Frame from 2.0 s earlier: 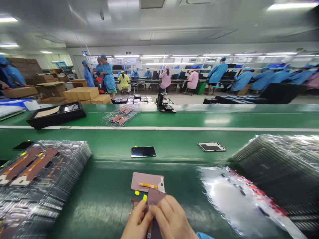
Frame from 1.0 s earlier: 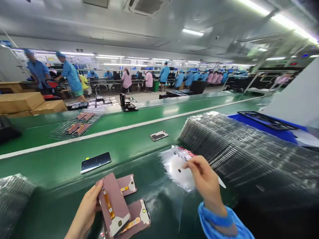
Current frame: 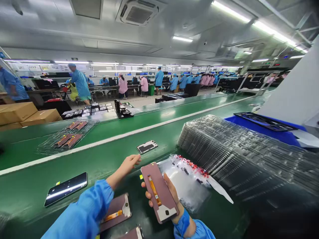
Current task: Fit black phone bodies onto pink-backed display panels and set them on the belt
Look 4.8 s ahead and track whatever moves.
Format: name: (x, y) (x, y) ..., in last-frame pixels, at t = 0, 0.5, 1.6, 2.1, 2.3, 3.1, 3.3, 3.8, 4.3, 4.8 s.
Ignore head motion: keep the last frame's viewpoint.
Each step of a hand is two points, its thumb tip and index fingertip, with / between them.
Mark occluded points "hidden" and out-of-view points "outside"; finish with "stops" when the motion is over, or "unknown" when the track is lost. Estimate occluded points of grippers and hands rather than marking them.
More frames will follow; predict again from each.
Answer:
pink-backed display panel: (159, 193) (159, 189) outside outside outside outside outside outside outside outside
black phone body: (147, 147) (141, 147) hidden outside outside outside outside outside outside outside
left hand: (140, 154)/(142, 158) (137, 149)/(134, 145) outside/(93, 236) outside/(105, 232) outside/(107, 232) outside/(106, 233) outside/(106, 234) outside/(109, 235) outside outside/(104, 232)
right hand: (164, 173)/(143, 186) (162, 171)/(145, 180) outside outside outside outside outside outside outside outside/(114, 238)

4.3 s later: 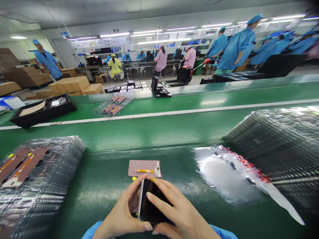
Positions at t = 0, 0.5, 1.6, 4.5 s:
pink-backed display panel: (156, 204) (156, 196) (152, 185) (137, 136)
black phone body: (144, 204) (154, 198) (152, 186) (137, 137)
pink-backed display panel: (28, 167) (28, 167) (28, 167) (153, 197)
left hand: (149, 233)/(147, 177) (139, 191)/(145, 171) (147, 185)/(152, 180) (152, 199)/(154, 186)
right hand: (153, 228)/(148, 194) (156, 217)/(155, 178) (166, 181)/(158, 186) (164, 180)/(160, 174)

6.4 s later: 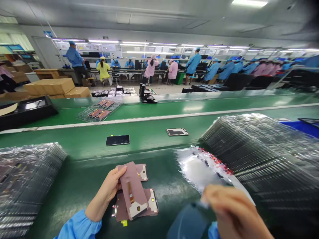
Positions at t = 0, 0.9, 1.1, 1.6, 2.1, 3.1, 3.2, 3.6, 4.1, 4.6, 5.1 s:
pink-backed display panel: (133, 190) (166, 167) (172, 168) (174, 165) (172, 167) (142, 199) (140, 201) (138, 202) stops
black phone body: (177, 132) (177, 132) (177, 132) (163, 130) (132, 142) (121, 198) (119, 200) (120, 201) (121, 199) stops
left hand: (129, 167)/(129, 170) (158, 148)/(159, 153) (163, 137)/(164, 144) (153, 133)/(152, 129) (117, 137)/(116, 133) (123, 216)/(127, 177) (125, 219)/(128, 178) (128, 222)/(131, 178) (128, 221)/(131, 177) (130, 222)/(132, 179) (130, 227)/(132, 179)

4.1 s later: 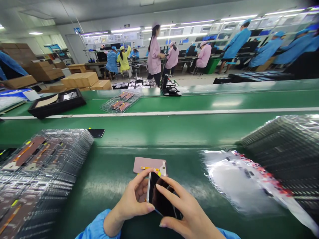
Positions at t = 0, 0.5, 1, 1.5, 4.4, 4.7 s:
pink-backed display panel: (164, 197) (164, 196) (165, 196) (167, 187) (145, 137) (145, 137)
black phone body: (151, 194) (151, 194) (153, 195) (163, 190) (145, 138) (145, 138)
pink-backed display panel: (25, 152) (25, 152) (25, 152) (25, 152) (153, 171) (163, 188)
left hand: (152, 212)/(153, 170) (153, 214)/(154, 171) (153, 219)/(154, 172) (148, 183)/(155, 169) (148, 164)/(151, 162) (161, 185)/(164, 177)
right hand: (161, 221)/(158, 186) (161, 222)/(157, 188) (162, 221)/(156, 189) (159, 207)/(160, 177) unknown

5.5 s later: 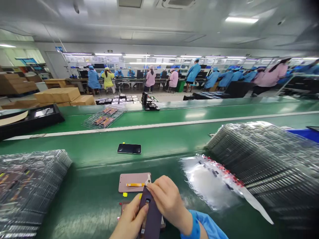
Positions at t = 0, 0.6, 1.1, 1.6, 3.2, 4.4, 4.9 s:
pink-backed display panel: (151, 214) (146, 200) (142, 189) (148, 189) hidden (155, 195) (149, 204)
black phone body: hidden (213, 134) (213, 134) (213, 134) (186, 132) (148, 205) (139, 202)
clear protective film: hidden (139, 206) (200, 222) (213, 183) hidden hidden hidden
left hand: (150, 204)/(153, 196) (147, 191)/(146, 196) (138, 172)/(134, 177) (140, 171)/(140, 170) (183, 135)/(179, 129) (135, 213)/(136, 178) (144, 221)/(142, 180)
right hand: (152, 189)/(146, 189) (142, 213)/(141, 214) (235, 212)/(219, 215) (221, 165)/(225, 167) unknown

